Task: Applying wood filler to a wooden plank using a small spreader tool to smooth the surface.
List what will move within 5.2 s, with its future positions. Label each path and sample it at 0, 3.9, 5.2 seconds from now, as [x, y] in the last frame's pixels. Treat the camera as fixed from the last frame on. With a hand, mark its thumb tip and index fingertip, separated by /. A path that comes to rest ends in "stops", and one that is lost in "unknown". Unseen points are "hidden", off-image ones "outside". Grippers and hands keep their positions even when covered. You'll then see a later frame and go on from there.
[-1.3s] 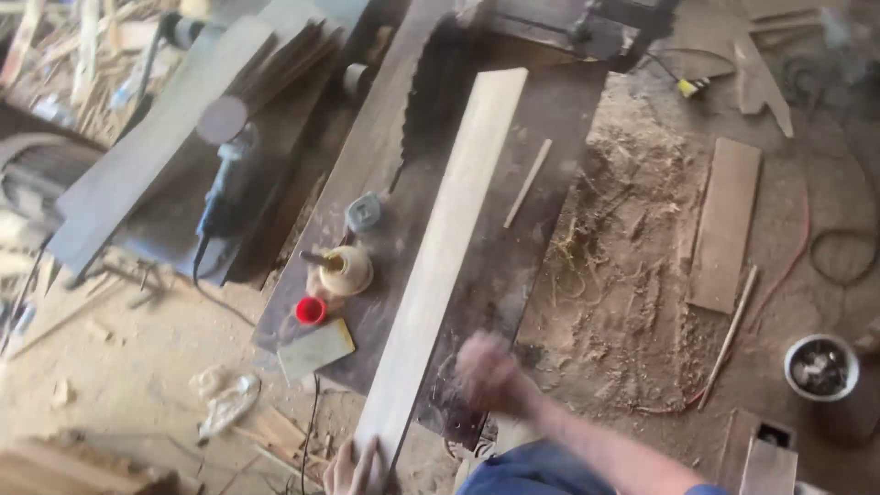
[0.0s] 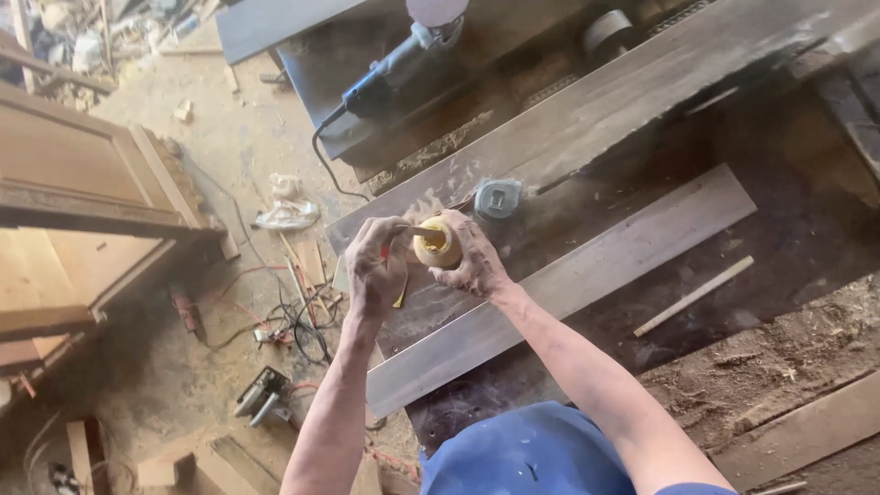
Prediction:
flat wooden scooping stick: [419, 232] [413, 267] [586, 298]
left hand: [412, 228]/[411, 228] [394, 290]/[389, 298] [583, 323]/[583, 305]
right hand: [429, 274]/[440, 210] outside unknown

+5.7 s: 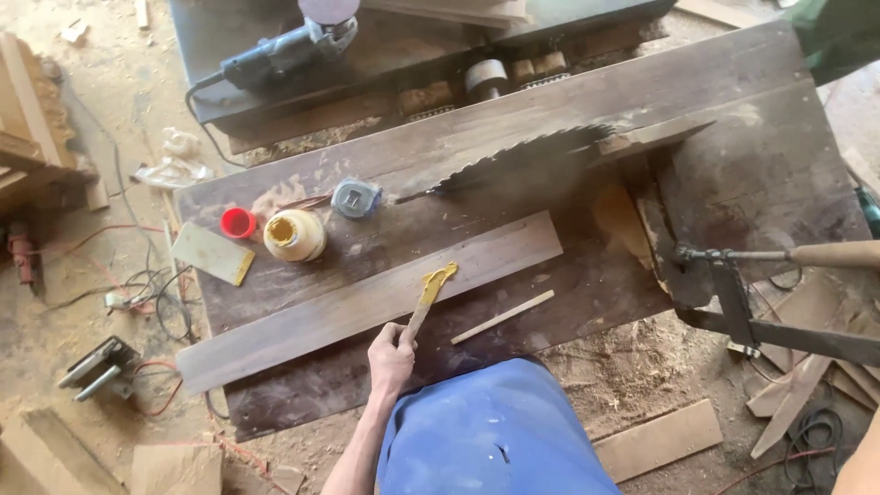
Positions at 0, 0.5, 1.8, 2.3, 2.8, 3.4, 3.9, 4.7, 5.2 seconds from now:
cream jar of wood filler: [294, 235] [294, 235] [289, 250] [292, 252] [298, 261] [281, 260] [282, 251] [294, 245] [294, 242]
flat wooden scooping stick: [421, 311] [251, 284] [232, 248] hidden hidden [229, 279] [229, 265] [278, 238] [286, 240]
left hand: [413, 328]/[413, 336] [228, 320]/[238, 327] [197, 262]/[203, 269] [261, 242]/[263, 223] [250, 245]/[255, 251] [201, 283]/[217, 281] [195, 279]/[209, 269] [265, 249]/[262, 243] [279, 258]/[270, 240]

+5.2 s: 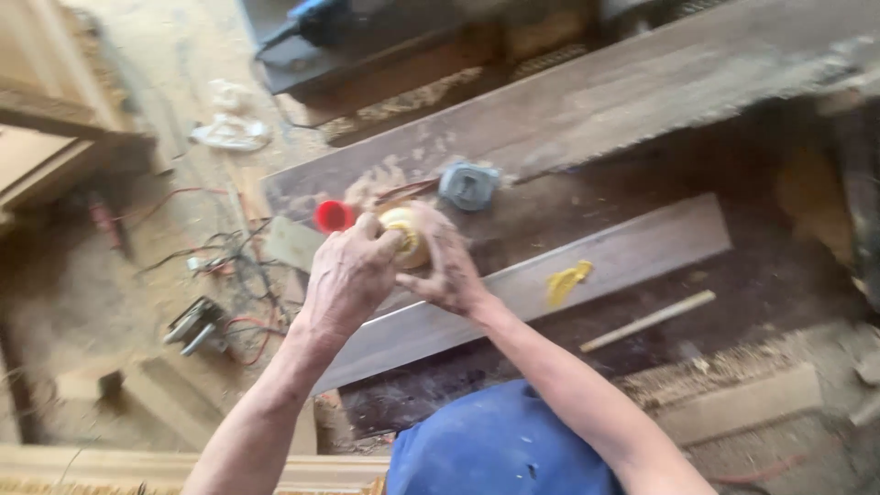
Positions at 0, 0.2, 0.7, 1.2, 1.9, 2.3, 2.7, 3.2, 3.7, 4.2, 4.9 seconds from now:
long thin wooden plank: [520, 293] [520, 293] [503, 293] [628, 239] [522, 285] [513, 289] stops
flat wooden scooping stick: [401, 241] [386, 260] stops
pale yellow rectangular spreader: [296, 243] [296, 243] [258, 294] outside [373, 373] [397, 332] [417, 325] [421, 320] [451, 315] [403, 317] [293, 358]
left hand: [399, 267]/[388, 246] [294, 232]/[277, 223] [240, 295]/[223, 293] outside [378, 370]/[373, 370] [404, 347]/[391, 334] [412, 355]/[420, 335] [414, 336]/[394, 321] [445, 332]/[431, 314] [410, 341]/[399, 327] [305, 354]/[297, 346]
right hand: [399, 277]/[408, 220] [463, 304]/[464, 272] [455, 350]/[403, 312] [657, 237]/outside [566, 286]/[565, 283] [582, 315]/[575, 259] stops

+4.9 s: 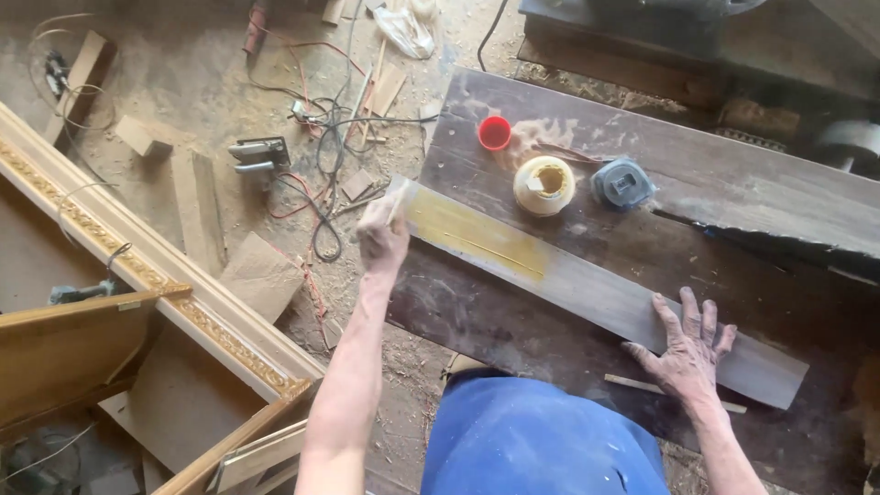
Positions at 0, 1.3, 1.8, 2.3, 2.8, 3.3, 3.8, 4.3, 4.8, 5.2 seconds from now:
pale yellow rectangular spreader: [389, 206] [385, 205] [398, 214] [404, 191] [371, 194] [420, 235] [400, 225] [399, 250] [380, 258] [392, 250]
left hand: [405, 209]/[399, 200] [379, 210]/[386, 193] [399, 224]/[395, 195] [419, 195]/[415, 182] [389, 196]/[384, 194] [435, 244]/[421, 233] [405, 234]/[391, 213] [406, 256]/[398, 229] [376, 253]/[382, 239] [391, 252]/[390, 230]
right hand: [628, 348]/[655, 297] [630, 352]/[660, 302] [628, 349]/[657, 299] [627, 349]/[656, 300] [626, 349]/[656, 301] [629, 351]/[657, 298] [634, 350]/[665, 299] [642, 353]/[675, 306] stops

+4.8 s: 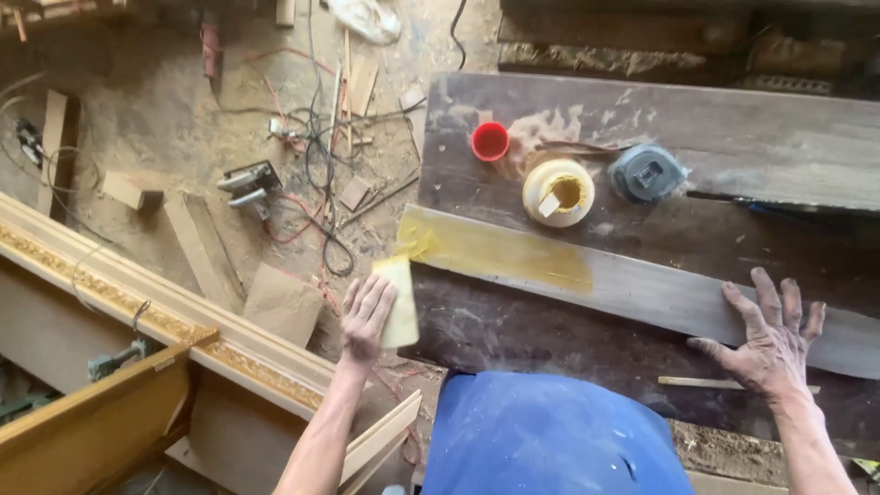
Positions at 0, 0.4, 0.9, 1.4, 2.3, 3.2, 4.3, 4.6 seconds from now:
pale yellow rectangular spreader: [396, 302] [408, 292] [444, 262] [463, 263] [537, 289] [599, 316] [593, 313] [531, 276]
left hand: [391, 297]/[394, 282] [406, 293]/[400, 273] [441, 268]/[431, 253] [464, 267]/[460, 256] [522, 306]/[523, 278] [584, 319]/[578, 301] [575, 318]/[578, 299] [549, 290]/[549, 290]

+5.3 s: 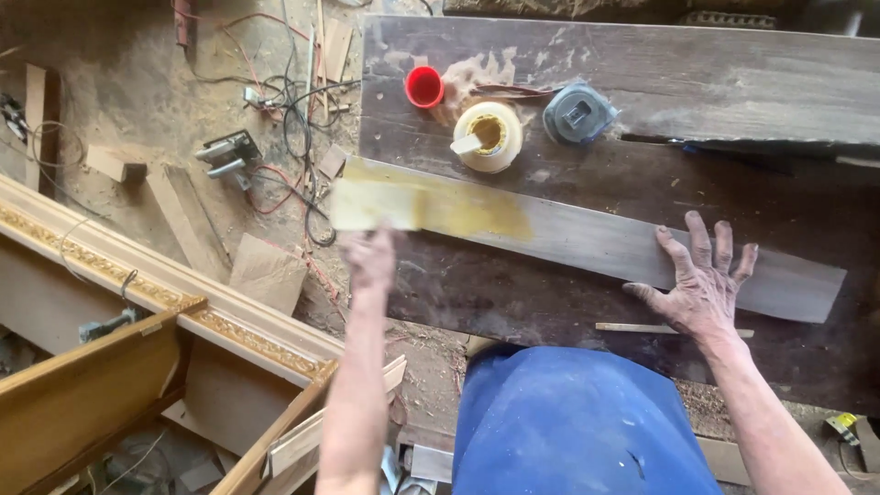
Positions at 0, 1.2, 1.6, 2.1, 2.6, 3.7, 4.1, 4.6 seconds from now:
pale yellow rectangular spreader: [375, 205] [382, 257] [386, 222] [432, 225] [478, 290] [409, 244] [585, 289] [551, 263]
left hand: [383, 217]/[378, 232] [378, 250]/[377, 240] [385, 229]/[375, 216] [429, 236]/[425, 223] [468, 279]/[483, 272] [420, 256]/[422, 258] [558, 296]/[568, 276] [518, 270]/[528, 251]

